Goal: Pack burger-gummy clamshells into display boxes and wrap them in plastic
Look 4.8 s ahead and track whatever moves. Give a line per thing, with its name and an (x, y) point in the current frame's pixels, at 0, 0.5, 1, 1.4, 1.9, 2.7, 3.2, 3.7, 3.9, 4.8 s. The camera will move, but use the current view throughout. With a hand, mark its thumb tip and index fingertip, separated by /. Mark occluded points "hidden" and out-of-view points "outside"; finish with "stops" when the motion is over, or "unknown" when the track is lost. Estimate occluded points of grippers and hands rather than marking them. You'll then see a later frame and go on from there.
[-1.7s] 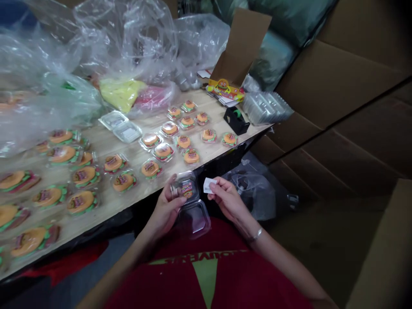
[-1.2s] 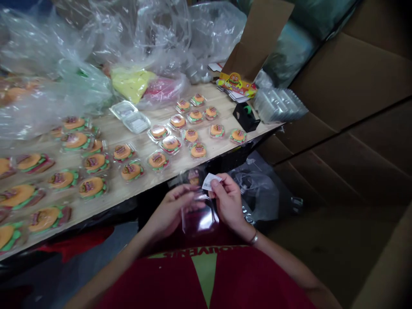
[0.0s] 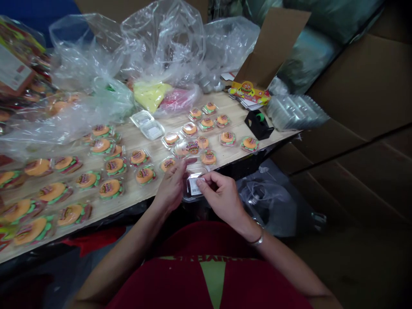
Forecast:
white barcode label: (195, 186) (194, 183) (195, 190) (193, 188) (193, 187) (208, 191) hidden hidden hidden hidden
empty clear clamshell: (192, 172) (193, 168) (191, 167) (189, 170) (189, 171) (205, 173) (234, 112) hidden hidden hidden
left hand: (190, 160)/(196, 159) (190, 159)/(196, 158) (196, 185)/(188, 161) (194, 184)/(187, 163) (191, 185)/(187, 165) (205, 185)/(203, 171) (150, 181)/(142, 175) (154, 186)/(149, 176) (159, 186)/(151, 177) (162, 188)/(154, 178)
right hand: (198, 182)/(201, 190) (199, 181)/(200, 188) (198, 179)/(206, 185) (198, 187)/(203, 163) (205, 183)/(202, 180) (221, 181)/(216, 182) (237, 122)/(236, 119) (207, 107)/(205, 105) (193, 139)/(189, 137) (181, 191)/(174, 193)

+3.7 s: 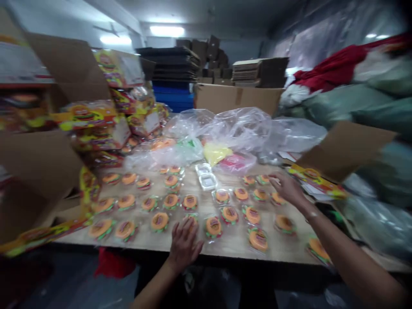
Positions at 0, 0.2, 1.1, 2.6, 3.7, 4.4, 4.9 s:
clear plastic divider tray: hidden hidden hidden (405, 217) (409, 221) (410, 203) (293, 206)
left hand: (198, 239)/(198, 226) (203, 243)/(200, 228) (203, 246)/(200, 230) unknown
right hand: (271, 181)/(268, 178) (253, 209)/(248, 204) (220, 263)/(213, 261) (378, 221)/(385, 221) (373, 216)/(366, 217) outside/(411, 203) (361, 202)/(350, 204)

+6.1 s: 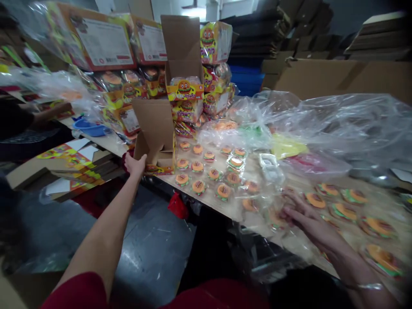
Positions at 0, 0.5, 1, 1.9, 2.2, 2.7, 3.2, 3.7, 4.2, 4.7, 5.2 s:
clear plastic divider tray: (261, 202) (181, 164) (162, 159) (164, 160) (169, 158) (165, 157) stops
burger gummy clamshell: (182, 179) (182, 179) (182, 179) (182, 179) (182, 179) (181, 182) (159, 143) (153, 152) (155, 154) hidden hidden
burger gummy clamshell: (199, 186) (199, 186) (199, 186) (199, 186) (199, 186) (196, 189) (195, 177) (179, 160) (168, 149) stops
left hand: (148, 156)/(139, 153) (143, 165)/(144, 163) (143, 164)/(146, 165) (175, 173)/(174, 161) (174, 163)/(171, 156) (181, 180)/(175, 184) (164, 150)/(163, 146) (155, 156)/(158, 154) (157, 158)/(162, 154) unknown
right hand: (282, 206)/(280, 190) (201, 154)/(208, 141) (170, 149)/(170, 145) (175, 160)/(173, 161) (202, 174)/(200, 178) (193, 197)/(193, 180) (191, 186)/(193, 168) (163, 143)/(160, 144) (170, 151)/(166, 145) stops

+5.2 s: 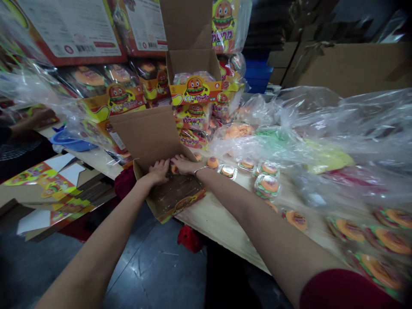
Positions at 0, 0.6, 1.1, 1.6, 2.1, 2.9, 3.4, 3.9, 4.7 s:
burger gummy clamshell: (174, 169) (185, 165) stops
burger gummy clamshell: (197, 158) (197, 158) (196, 154) (208, 148) (164, 180) (173, 182) (175, 184) stops
burger gummy clamshell: (212, 163) (212, 163) (211, 162) (220, 161) (173, 172) (189, 178) (191, 175) stops
burger gummy clamshell: (208, 178) (208, 178) (208, 178) (208, 178) hidden hidden (212, 177) (183, 161) (174, 192)
burger gummy clamshell: hidden hidden hidden hidden hidden (270, 167) (270, 167) (248, 170) (196, 177)
left hand: (168, 178)/(169, 161) (170, 179)/(169, 166) (203, 156)/(201, 150) (208, 151)/(209, 138) (166, 186)/(165, 174) (177, 186)/(175, 171) (222, 178)/(219, 174) (193, 172)/(188, 151) (185, 198)/(179, 181)
right hand: (178, 171)/(172, 163) (202, 154)/(204, 153) (212, 163)/(213, 157) (221, 166)/(221, 154) (183, 175)/(176, 165) (195, 172)/(190, 165) (278, 156)/(278, 162) unknown

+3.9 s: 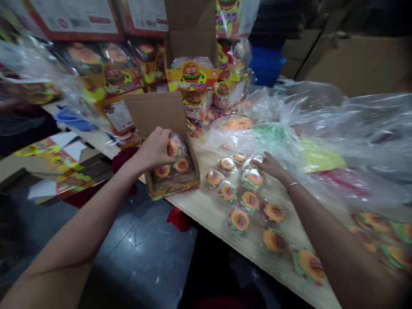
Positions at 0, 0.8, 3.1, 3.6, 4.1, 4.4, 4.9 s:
clear plastic divider tray: hidden hidden hidden hidden outside outside (334, 274)
burger gummy clamshell: (173, 148) (162, 175) hidden hidden hidden (182, 204) (182, 204)
burger gummy clamshell: (232, 161) (180, 162) hidden hidden hidden (205, 194) (205, 194)
left hand: (179, 158)/(176, 138) (171, 181)/(168, 166) unknown

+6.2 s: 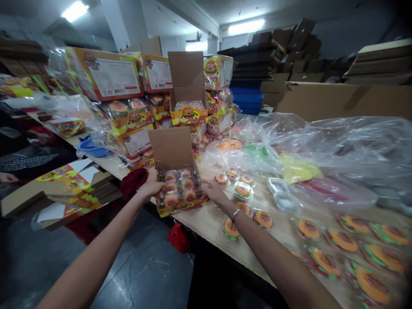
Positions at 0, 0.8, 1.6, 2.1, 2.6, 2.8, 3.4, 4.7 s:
clear plastic divider tray: (178, 185) (180, 180) (180, 180) (179, 182) (182, 192) (181, 192) (185, 196) (194, 194)
left hand: (169, 185)/(164, 174) (177, 194)/(171, 183) (179, 197)/(171, 187) (177, 199)/(171, 187) (195, 182)/(190, 174) (196, 183)/(191, 177) (192, 184)/(187, 178) (202, 185)/(196, 184)
right hand: (200, 187)/(198, 182) (198, 183)/(200, 178) (194, 178)/(195, 167) (188, 185)/(192, 176) (190, 194)/(194, 182) (192, 192)/(195, 185) (190, 176)/(188, 172) (269, 215)/(264, 215)

